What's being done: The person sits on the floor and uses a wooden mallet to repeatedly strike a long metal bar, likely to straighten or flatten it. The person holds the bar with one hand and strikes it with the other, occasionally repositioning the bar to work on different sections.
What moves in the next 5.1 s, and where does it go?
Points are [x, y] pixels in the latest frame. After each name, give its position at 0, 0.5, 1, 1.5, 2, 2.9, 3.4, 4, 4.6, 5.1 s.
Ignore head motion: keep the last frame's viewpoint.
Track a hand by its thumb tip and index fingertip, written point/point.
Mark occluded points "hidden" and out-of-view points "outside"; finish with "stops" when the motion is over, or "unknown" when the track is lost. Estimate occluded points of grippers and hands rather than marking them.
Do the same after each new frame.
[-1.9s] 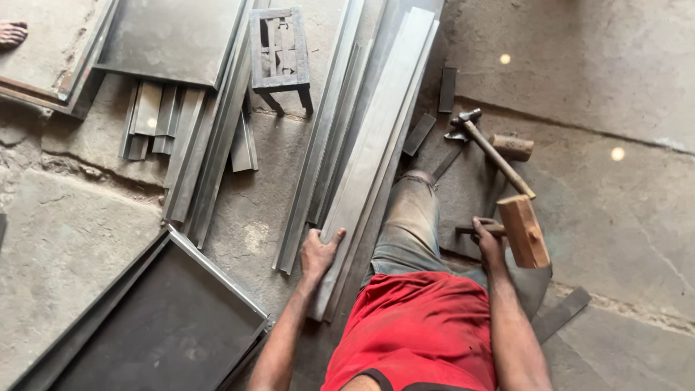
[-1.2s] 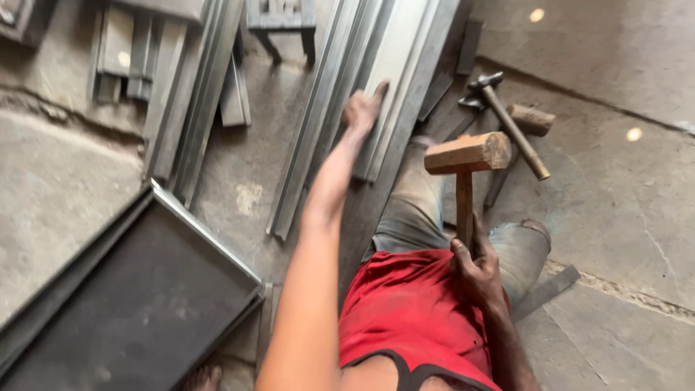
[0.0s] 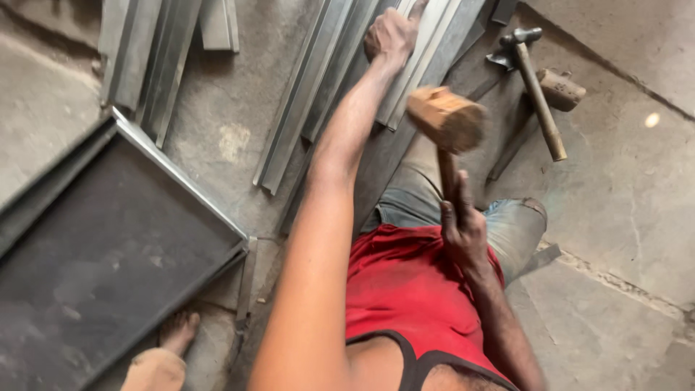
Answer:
large wooden mallet: [446, 125] [430, 109] [477, 101] [456, 92] [430, 88] [445, 61] [455, 57] [443, 54] [555, 111] [428, 71]
long silver metal channel bar: [426, 38] [415, 38] [414, 30] [410, 35] [408, 37] [402, 42] [399, 36] [400, 30] [405, 23] [394, 30]
left hand: outside/[403, 18] outside/[397, 31] [402, 1]/[387, 35] [395, 16]/[380, 48] [390, 26]/[377, 59] [381, 45]/[366, 75] [375, 54]/[361, 80] [378, 68]/[349, 80] [395, 42]/[368, 65] [391, 48]/[361, 68]
right hand: [447, 201]/[466, 167] [451, 185]/[471, 154] [448, 183]/[472, 151] [447, 178]/[467, 146] [443, 167]/[468, 135] [444, 151]/[465, 119] [454, 142]/[481, 114] [442, 139]/[464, 106] [476, 172]/[495, 157] [443, 157]/[467, 130]

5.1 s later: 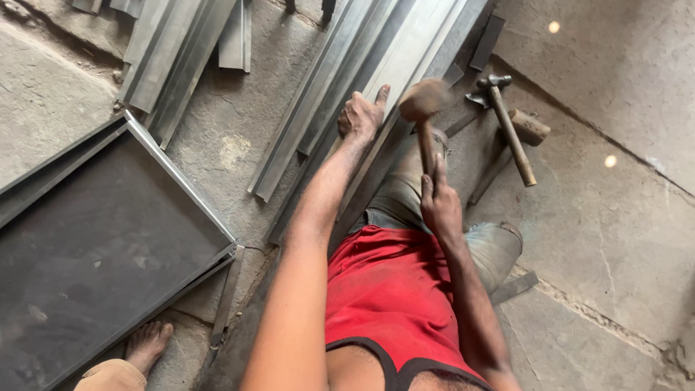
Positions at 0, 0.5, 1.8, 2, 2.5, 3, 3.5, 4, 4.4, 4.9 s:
large wooden mallet: [425, 105] [475, 94] [463, 89] [490, 71] [462, 67] [444, 72] [505, 84] [475, 63] [515, 61] [461, 71]
long silver metal channel bar: [395, 76] [393, 82] [392, 93] [390, 94] [385, 103] [386, 101] [398, 89] [394, 96] [394, 97] [385, 109]
left hand: [392, 90]/[365, 106] [385, 96]/[358, 111] [374, 119]/[345, 129] [371, 124]/[343, 132] [370, 130]/[340, 135] [369, 127]/[335, 128] [401, 94]/[365, 103] [397, 103]/[360, 105] [394, 112]/[356, 113] [389, 119]/[350, 118]
right hand: [437, 179]/[458, 156] [441, 171]/[466, 145] [445, 160]/[475, 134] [453, 155]/[484, 129] [450, 151]/[472, 124] [439, 143]/[461, 117] [457, 156]/[489, 133] [455, 150]/[479, 123] [473, 146]/[503, 121] [461, 143]/[487, 117]

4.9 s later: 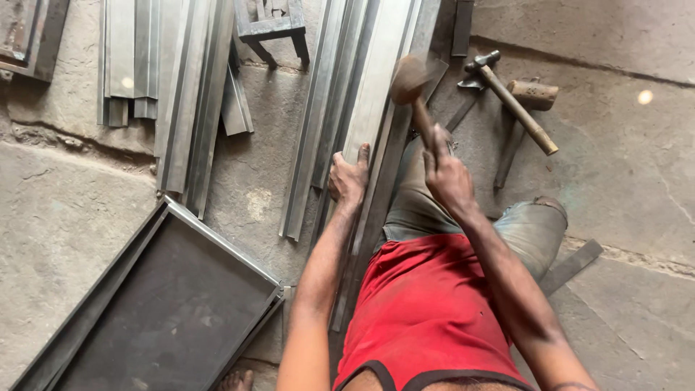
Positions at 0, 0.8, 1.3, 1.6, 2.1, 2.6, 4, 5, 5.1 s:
large wooden mallet: [410, 85] [441, 37] [430, 50] [464, 37] [444, 7] outside outside [497, 152] [499, 148]
long silver metal channel bar: [365, 136] [365, 144] [361, 150] [360, 156] [357, 162] [357, 164] [362, 165] [350, 127] [330, 129]
left hand: [368, 144]/[339, 153] [364, 156]/[336, 164] [361, 164]/[334, 172] [361, 167]/[334, 174] [358, 169]/[330, 175] [357, 175]/[329, 180] [362, 184]/[333, 188] [363, 173]/[321, 139] [344, 161]/[312, 118]
right hand: [435, 149]/[452, 118] [439, 132]/[451, 108] [442, 126]/[456, 105] [441, 116]/[463, 86] [449, 105]/[464, 78] [467, 89]/[490, 62] [461, 48]/[482, 16] [498, 193]/[499, 179] [497, 190]/[496, 178]

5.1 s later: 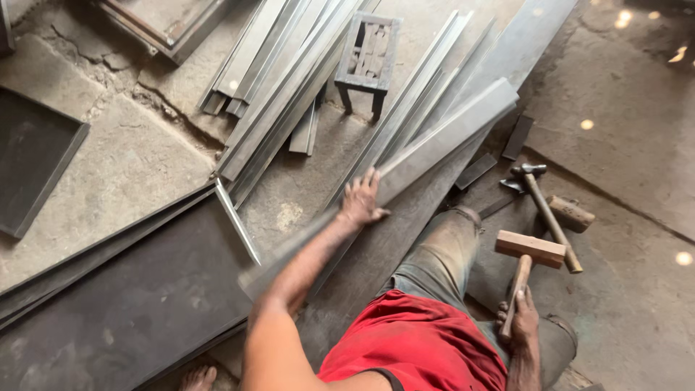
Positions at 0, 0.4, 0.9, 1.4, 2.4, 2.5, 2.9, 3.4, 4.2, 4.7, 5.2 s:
large wooden mallet: [529, 254] [533, 290] [557, 303] [531, 287] [550, 249] [550, 249] [456, 193] [445, 205] [481, 200] [469, 188] [466, 187]
long silver metal channel bar: [386, 185] [404, 132] [452, 137] [431, 155] [462, 129] [458, 138] [453, 143] [447, 143] [441, 149] [440, 155] [439, 163]
left hand: [387, 215]/[375, 171] [403, 138]/[424, 124] [483, 171]/[439, 134] [425, 194]/[412, 153] [434, 185]/[405, 174] [444, 162]/[419, 171] [444, 154]/[422, 168] [439, 152]/[421, 169] [429, 163]/[410, 178] [424, 169]/[404, 182] [422, 177]/[402, 188]
right hand: [518, 292]/[520, 282] [516, 305]/[512, 309] [530, 335]/[530, 336] [508, 328]/[511, 325] [513, 325]/[525, 302] [500, 324]/[524, 296] [447, 265]/[466, 238] [436, 269]/[457, 241] [460, 263]/[469, 247] [459, 248]/[478, 223] [462, 250]/[476, 225]

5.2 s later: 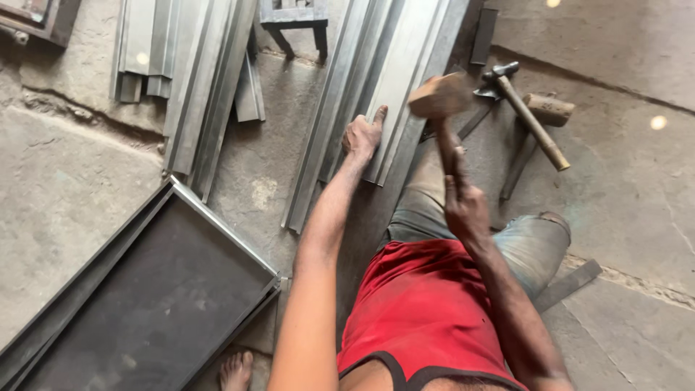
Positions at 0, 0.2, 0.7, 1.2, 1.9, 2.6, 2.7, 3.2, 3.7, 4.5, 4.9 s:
large wooden mallet: [440, 102] [424, 105] [445, 95] [425, 96] [420, 92] [436, 80] [463, 67] [438, 72] [446, 71] [450, 54] [424, 74]
long silver metal channel bar: [404, 74] [402, 74] [397, 86] [393, 87] [399, 82] [394, 90] [394, 91] [390, 95] [388, 99] [384, 106] [388, 107]
left hand: [388, 98]/[370, 115] [387, 104]/[370, 122] [383, 119]/[365, 138] [381, 122]/[361, 137] [397, 80]/[381, 102] [391, 95]/[374, 115] [390, 99]/[374, 119] [387, 107]/[370, 123] [382, 118]/[361, 130] [376, 127]/[357, 139] [389, 110]/[359, 121]
right hand: [450, 175]/[460, 145] [451, 173]/[467, 140] [445, 167]/[457, 135] [436, 167]/[448, 135] [445, 157]/[462, 126] [450, 153]/[465, 122] [454, 153]/[472, 122] [451, 149]/[465, 119] [447, 150]/[464, 118] [446, 137]/[463, 109] [436, 142]/[450, 112]

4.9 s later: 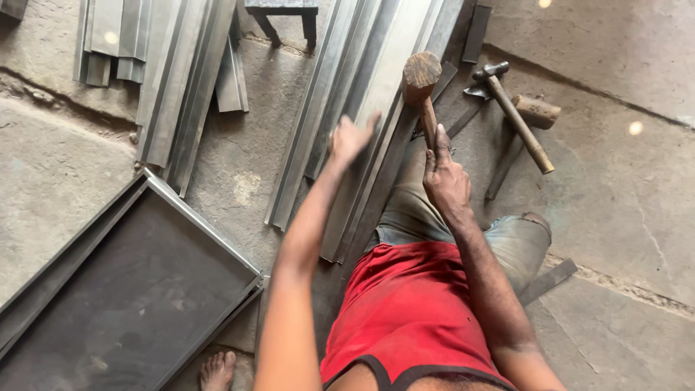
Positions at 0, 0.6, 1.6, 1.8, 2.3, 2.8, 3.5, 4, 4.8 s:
large wooden mallet: [420, 83] [429, 80] [449, 71] [444, 82] [463, 57] [430, 73] [454, 52] [496, 27] [461, 11]
long silver metal channel bar: [378, 111] [376, 107] [375, 115] [374, 115] [371, 118] [366, 124] [368, 133] stops
left hand: [379, 115]/[347, 123] [383, 90]/[360, 108] [378, 109]/[353, 122] [376, 114]/[352, 126] [372, 124]/[346, 133] [370, 127]/[345, 135] [370, 131]/[342, 137] [369, 133]/[342, 139] [369, 137]/[341, 143]
right hand: [428, 153]/[444, 123] [438, 161]/[455, 132] [447, 163]/[464, 133] [441, 164]/[462, 134] [448, 156]/[468, 125] [444, 148]/[463, 117] [452, 136]/[471, 105] [465, 119]/[489, 93] [461, 103]/[479, 72]

